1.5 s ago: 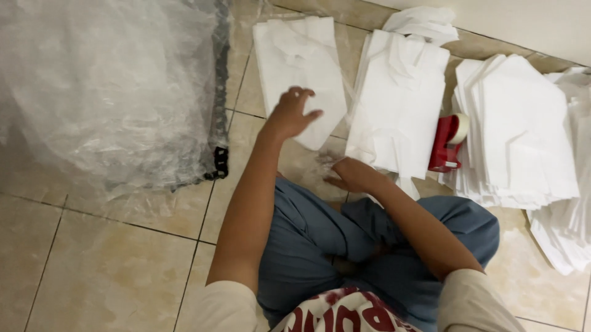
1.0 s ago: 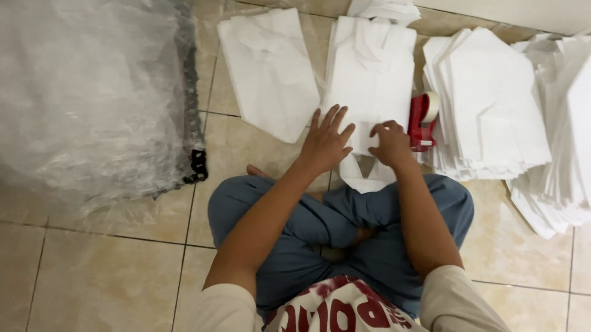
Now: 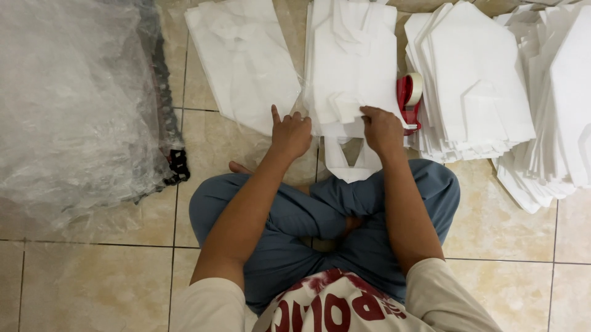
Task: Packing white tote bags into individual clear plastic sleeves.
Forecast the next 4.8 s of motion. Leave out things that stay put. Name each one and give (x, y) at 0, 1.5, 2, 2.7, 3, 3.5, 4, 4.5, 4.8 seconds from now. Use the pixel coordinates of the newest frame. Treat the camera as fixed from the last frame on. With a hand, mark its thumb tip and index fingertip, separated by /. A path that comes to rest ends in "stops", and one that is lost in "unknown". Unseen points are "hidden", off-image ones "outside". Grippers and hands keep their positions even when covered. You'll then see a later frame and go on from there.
white tote bag: (355, 74) (330, 112) (330, 91) (304, 105) (294, 92) (310, 119) (300, 171) (307, 163) (308, 163)
left hand: (307, 136)/(305, 126) (299, 122)/(310, 105) (283, 112)/(283, 92) (261, 99)/(267, 83) (257, 82)/(259, 77) (269, 146)/(263, 121) (257, 120)/(257, 118) (262, 115)/(262, 116) (282, 121)/(279, 122)
right hand: (366, 119)/(362, 112) (343, 110)/(355, 57) (359, 76)/(358, 65) (305, 161)/(304, 107) (319, 122)/(316, 113) (334, 139)/(330, 128) (315, 182)/(314, 174) (297, 161)/(302, 157) (279, 144)/(285, 144)

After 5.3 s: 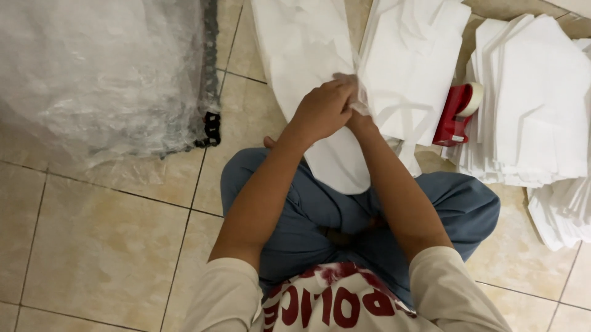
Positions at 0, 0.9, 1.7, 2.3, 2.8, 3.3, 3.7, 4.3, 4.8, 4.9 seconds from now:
clear plastic sleeve: (307, 48) (302, 47) (298, 40) (297, 37) (293, 35) (293, 37) (288, 33) (290, 37) (301, 42) (300, 41)
white tote bag: (325, 124) (315, 104) (311, 75) (311, 69) (309, 63) (311, 60) (306, 51) (304, 50) (300, 46) (300, 46)
left hand: (348, 108)/(346, 108) (347, 111)/(352, 111) (347, 115)/(354, 116) (346, 114)/(350, 119) (345, 114)/(350, 118) (339, 119)/(348, 120) (342, 121)/(346, 121) (337, 126)/(338, 129) (324, 119)/(322, 121) (323, 122)/(319, 125)
right hand: (310, 114)/(316, 105) (286, 79)/(296, 50) (280, 41)/(294, 18) (313, 8)/(317, 2) outside (281, 59)/(299, 28) (273, 35)/(292, 10) (280, 61)/(293, 31) (306, 155)/(300, 144) (329, 168)/(315, 158)

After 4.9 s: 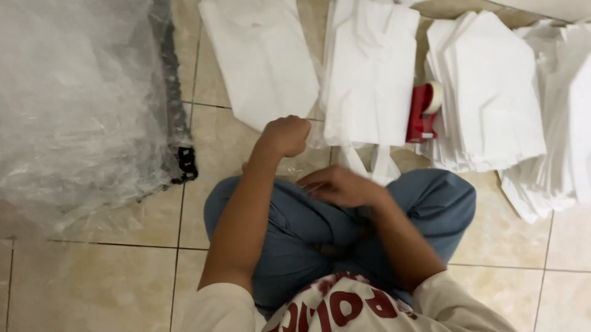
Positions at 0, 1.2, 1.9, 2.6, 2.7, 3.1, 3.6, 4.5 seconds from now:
clear plastic sleeve: (264, 69) (281, 78) (281, 77) (281, 77) (284, 78) (284, 84) stops
white tote bag: (371, 74) (372, 85) (374, 85) (381, 80) (385, 76) (380, 90) (359, 115) (357, 132)
left hand: (299, 142)/(296, 146) (300, 149)/(300, 149) (300, 149)/(301, 148) (302, 149)/(299, 147) (310, 155)/(305, 146) (375, 138)/(346, 95) (351, 119)/(351, 113) (349, 137)/(354, 116)
right hand: (312, 190)/(297, 181) (387, 134)/(391, 132) (374, 144)/(367, 132) (414, 115)/(414, 113) (423, 114)/(421, 111) (375, 141)/(375, 135) (398, 136)/(400, 131) (380, 134)/(384, 127)

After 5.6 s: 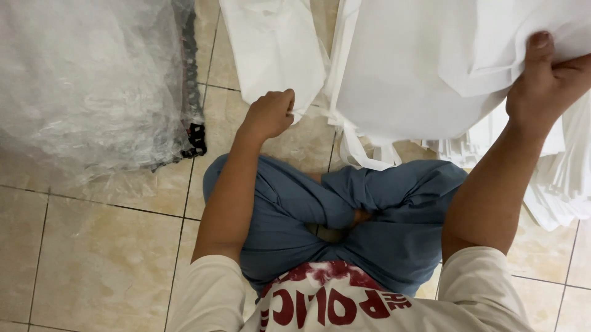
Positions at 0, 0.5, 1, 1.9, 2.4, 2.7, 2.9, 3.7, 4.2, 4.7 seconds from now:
white tote bag: (443, 60) (345, 189) (329, 177) (314, 157) (317, 149) (313, 145) (309, 135) (307, 122) (302, 113) (297, 90)
left hand: (288, 116)/(287, 114) (294, 77)/(302, 78) (275, 104)/(296, 89) (309, 126)/(304, 131) (323, 128)/(316, 131) (311, 139)/(317, 120) (320, 141)/(321, 138) (316, 132)/(316, 133) (316, 132)/(317, 136) (304, 130)/(311, 138)
right hand: (542, 28)/(555, 12) (358, 131)/(358, 97) (323, 131)/(320, 117) (327, 100)/(341, 82) (317, 108)/(323, 90) (306, 111)/(318, 90) (308, 109)/(317, 92) (308, 118)/(310, 115) (271, 93)/(278, 73) (262, 60)/(277, 36)

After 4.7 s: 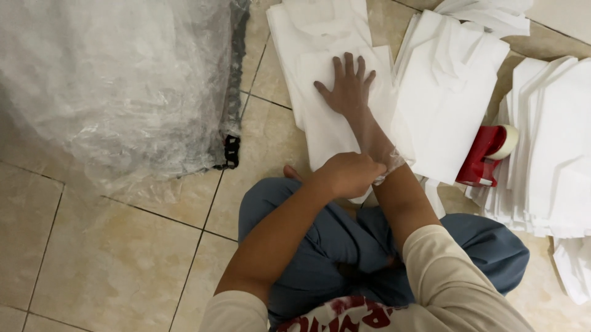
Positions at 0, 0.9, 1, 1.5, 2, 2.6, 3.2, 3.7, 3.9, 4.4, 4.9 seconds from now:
clear plastic sleeve: (334, 83) (335, 77) (337, 74) (339, 73) (329, 79) (329, 76) (332, 76) (334, 70) (334, 74) (342, 81) (348, 88)
white tote bag: (346, 120) (340, 101) (341, 100) (345, 93) (338, 94) (331, 78) (334, 74) (330, 70) stops
left hand: (358, 176)/(364, 186) (360, 176)/(367, 184) (365, 178)/(370, 183) (372, 178)/(368, 182) (369, 178)/(363, 181) (375, 182)/(365, 188) (374, 180)/(367, 184) (369, 185)/(361, 190) (367, 183)/(363, 184) (358, 184)/(354, 181) (347, 186)/(344, 183)
right hand: (317, 83)/(337, 59) (308, 73)/(325, 44) (307, 72)/(323, 46) (303, 63)/(318, 35) (312, 80)/(326, 57) (302, 81)/(317, 53) (303, 81)/(316, 51) (303, 72)/(318, 46) (307, 75)/(318, 50) (366, 192)/(367, 185) (427, 182)/(429, 150)

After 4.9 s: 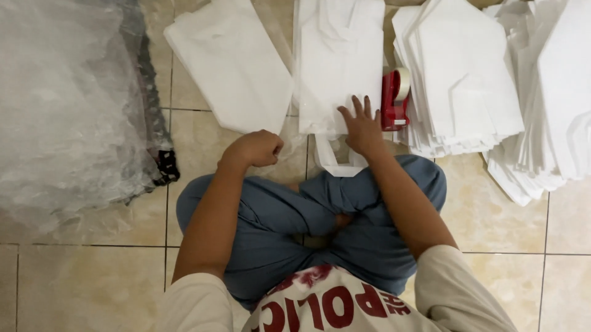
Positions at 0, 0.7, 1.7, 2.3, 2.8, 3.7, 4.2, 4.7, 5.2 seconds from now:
white tote bag: (341, 65) (342, 64) (360, 79) (324, 91) (318, 115) (379, 89) (315, 202) (329, 183) (314, 164)
left hand: (273, 162)/(272, 161) (262, 152)/(265, 149) (295, 144)/(286, 121) (286, 106)/(279, 81) (294, 130)/(301, 109) (281, 162)/(278, 126) (258, 139)/(257, 136) (255, 146)/(259, 147) (276, 151)/(275, 155)
right hand: (351, 139)/(342, 110) (359, 118)/(356, 114) (383, 100)/(383, 100) (342, 126)/(332, 117) (311, 152)/(337, 76) (418, 56)/(437, 49) (295, 154)/(291, 152) (328, 131)/(331, 131) (307, 112)/(314, 94)

